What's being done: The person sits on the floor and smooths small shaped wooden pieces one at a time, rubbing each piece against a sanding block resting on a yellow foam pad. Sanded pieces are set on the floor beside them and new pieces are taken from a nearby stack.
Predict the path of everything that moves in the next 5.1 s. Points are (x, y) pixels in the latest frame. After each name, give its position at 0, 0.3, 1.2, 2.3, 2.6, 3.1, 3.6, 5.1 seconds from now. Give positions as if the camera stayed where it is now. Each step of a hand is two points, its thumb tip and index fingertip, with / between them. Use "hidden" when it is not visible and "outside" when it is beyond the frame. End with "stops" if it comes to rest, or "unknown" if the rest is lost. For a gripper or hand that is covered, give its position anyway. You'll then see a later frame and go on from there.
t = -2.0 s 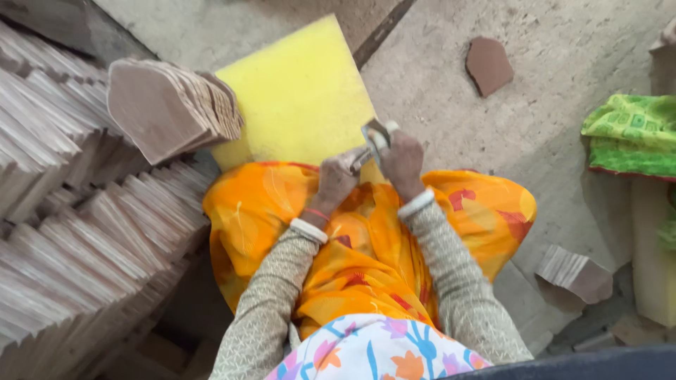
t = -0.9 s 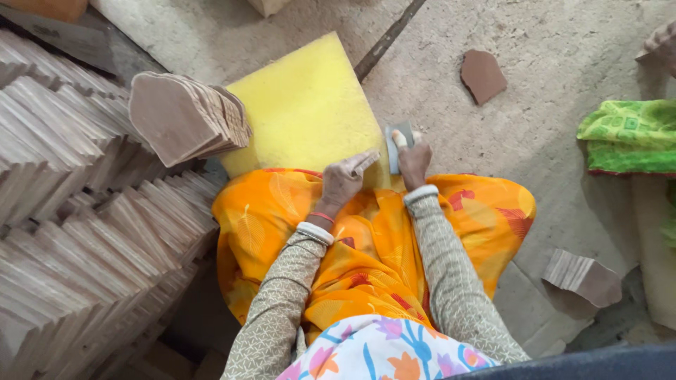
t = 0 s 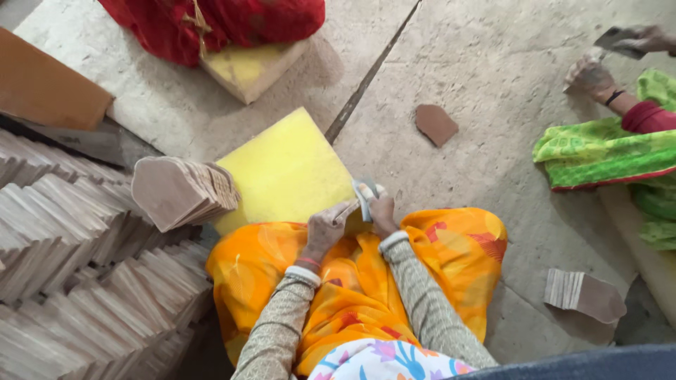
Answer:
small shaped wooden piece: (345, 210) (351, 206) (346, 204) (354, 207) (355, 205) (356, 206) stops
flat grey sanding block: (365, 197) (374, 196) (366, 195) (371, 200) (373, 197) (370, 199) (381, 193) (389, 194)
right hand: (362, 181)/(364, 180) (369, 185)/(372, 186) (366, 179)/(372, 180) (369, 182)/(377, 180) (368, 181)/(377, 180) (368, 182)/(376, 182) (375, 181)/(384, 181) (386, 183)/(394, 180)

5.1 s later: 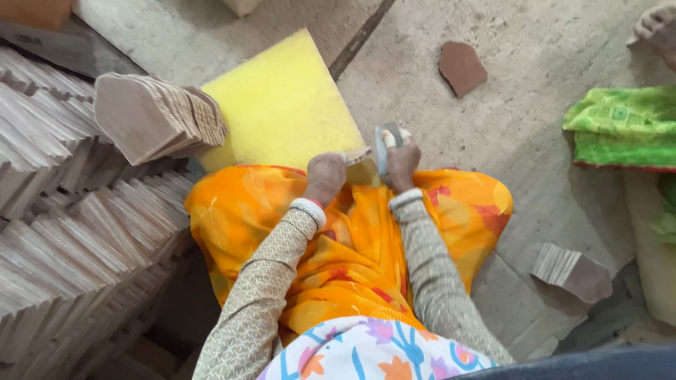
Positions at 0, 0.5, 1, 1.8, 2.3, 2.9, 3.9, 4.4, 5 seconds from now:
flat grey sanding block: (387, 146) (367, 152) (369, 159) (356, 139) (364, 138) (355, 129) (374, 137) (372, 157) (369, 138)
right hand: (385, 132)/(394, 131) (369, 138)/(373, 129) (372, 149)/(377, 139) (358, 130)/(359, 120) (366, 136)/(369, 123) (358, 124)/(359, 117) (369, 127)/(375, 124) (375, 135)/(382, 135) (372, 134)/(376, 131)

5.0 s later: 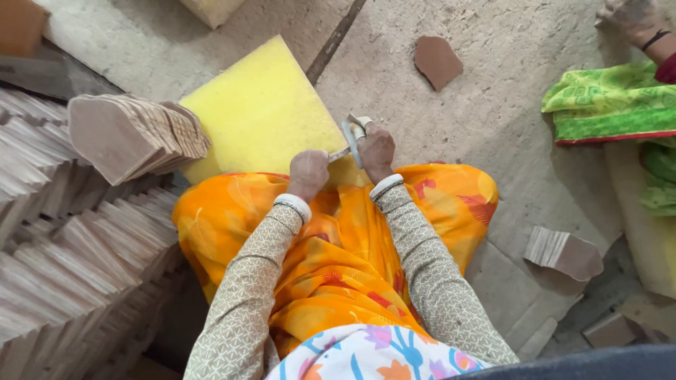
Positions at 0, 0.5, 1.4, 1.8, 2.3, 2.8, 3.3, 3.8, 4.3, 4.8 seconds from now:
small shaped wooden piece: (336, 155) (334, 154) (323, 150) (325, 149) (324, 150) (335, 156) (324, 158) stops
flat grey sanding block: (354, 139) (355, 145) (347, 148) (347, 138) (349, 156) (380, 139) (340, 140) (343, 139) (346, 151) (350, 173)
left hand: (322, 162)/(323, 166) (322, 159)/(322, 162) (315, 154)/(315, 157) (315, 153)/(314, 157) (315, 157)/(313, 161) (322, 158)/(322, 161) (307, 165)/(308, 166) (309, 162)/(309, 167) (313, 161)/(312, 166) (310, 156)/(309, 161)
right hand: (357, 136)/(360, 132) (361, 140)/(364, 137) (349, 136)/(355, 132) (351, 125)/(355, 121) (357, 144)/(359, 137) (378, 123)/(381, 127) (340, 135)/(344, 126) (343, 135)/(346, 125) (345, 140)/(347, 130) (347, 162)/(349, 152)

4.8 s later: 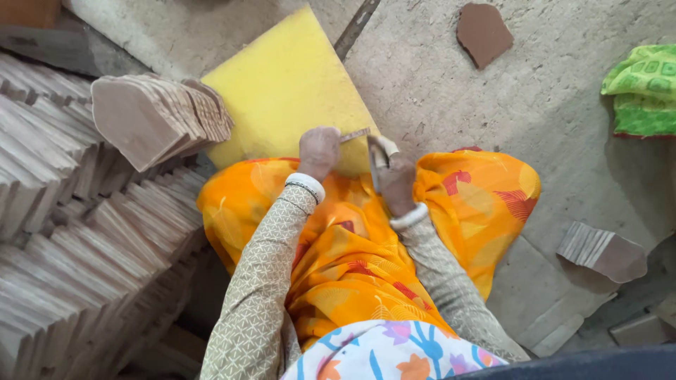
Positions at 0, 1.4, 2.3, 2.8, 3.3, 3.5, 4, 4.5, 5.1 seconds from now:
flat grey sanding block: (376, 160) (353, 129) (355, 113) (359, 110) (369, 133) (371, 143) (368, 150) (368, 136) (400, 143)
left hand: (333, 139)/(333, 143) (341, 145)/(339, 149) (346, 140)/(345, 147) (341, 145)/(342, 152) (333, 151)/(334, 151) (331, 146)/(331, 150) (331, 146)/(332, 150) (332, 148)/(333, 150) (353, 151)/(346, 135)
right hand: (373, 149)/(376, 138) (362, 124)/(364, 112) (355, 102)/(362, 102) (364, 94)/(366, 82) (372, 124)/(376, 116) (374, 128)/(380, 115) (372, 148)/(375, 142) (374, 137)/(376, 122) (413, 128)/(406, 121)

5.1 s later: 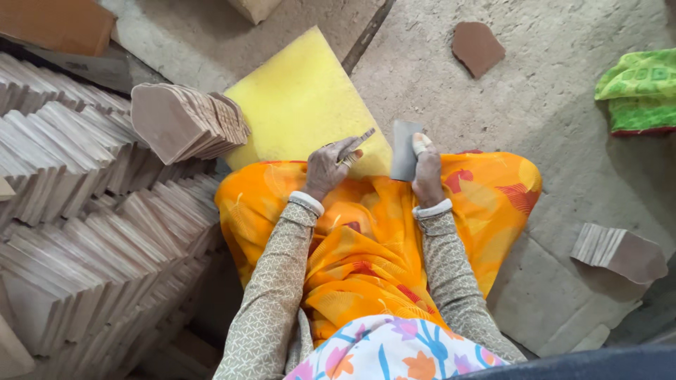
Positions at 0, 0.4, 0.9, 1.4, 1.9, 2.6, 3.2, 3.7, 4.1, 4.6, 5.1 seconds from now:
small shaped wooden piece: (357, 142) (363, 150) (362, 148) (364, 140) (374, 148) (367, 141) (372, 143) (368, 140) (370, 139) (372, 140) (375, 142)
flat grey sanding block: (406, 149) (383, 137) (374, 141) (360, 154) (382, 137) (376, 139) (378, 127) (382, 130) (386, 132) (394, 137) (386, 127)
left hand: (360, 152)/(354, 138) (364, 153)/(368, 142) (372, 157)/(363, 160) (362, 147)/(359, 141) (367, 157)/(371, 145) (373, 148)/(368, 149) (368, 147)/(367, 144) (366, 144)/(366, 139) (371, 140)/(369, 141) (370, 142)/(371, 141) (368, 147)/(371, 142)
right hand: (417, 134)/(410, 128) (387, 139)/(394, 115) (371, 176)/(375, 136) (379, 159)/(380, 134) (380, 149)/(371, 131) (384, 156)/(382, 128) (381, 149)/(370, 121) (386, 149)/(383, 112) (390, 149)/(382, 116) (393, 150)/(388, 122) (388, 151)/(383, 123)

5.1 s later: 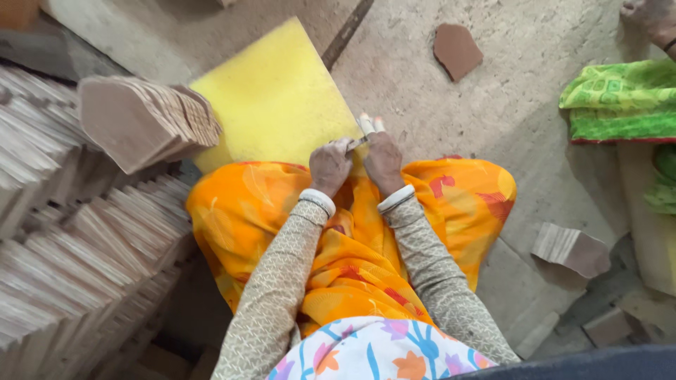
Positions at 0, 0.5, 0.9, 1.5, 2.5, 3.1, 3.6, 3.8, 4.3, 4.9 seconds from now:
small shaped wooden piece: (355, 144) (343, 144) (329, 142) (342, 162) (344, 160) (340, 167) (338, 162) (345, 161) stops
flat grey sanding block: (367, 128) (360, 143) (370, 161) (354, 145) (371, 145) (356, 152) (362, 171) (384, 161) (360, 155) (387, 173)
left hand: (348, 148)/(351, 142) (341, 147)/(338, 141) (335, 145)/(327, 138) (346, 161)/(347, 151) (349, 157)/(353, 147) (346, 162)/(346, 156) (340, 161)/(347, 150) (343, 163)/(351, 151) (342, 164)/(350, 154) (340, 163)/(354, 150)
right hand: (368, 153)/(363, 124) (365, 163)/(357, 146) (368, 179)/(369, 146) (364, 168)/(355, 147) (375, 150)/(373, 133) (349, 154)/(362, 151) (359, 176)/(362, 169) (377, 160)/(383, 161) (358, 158)/(371, 161) (381, 169)/(384, 167)

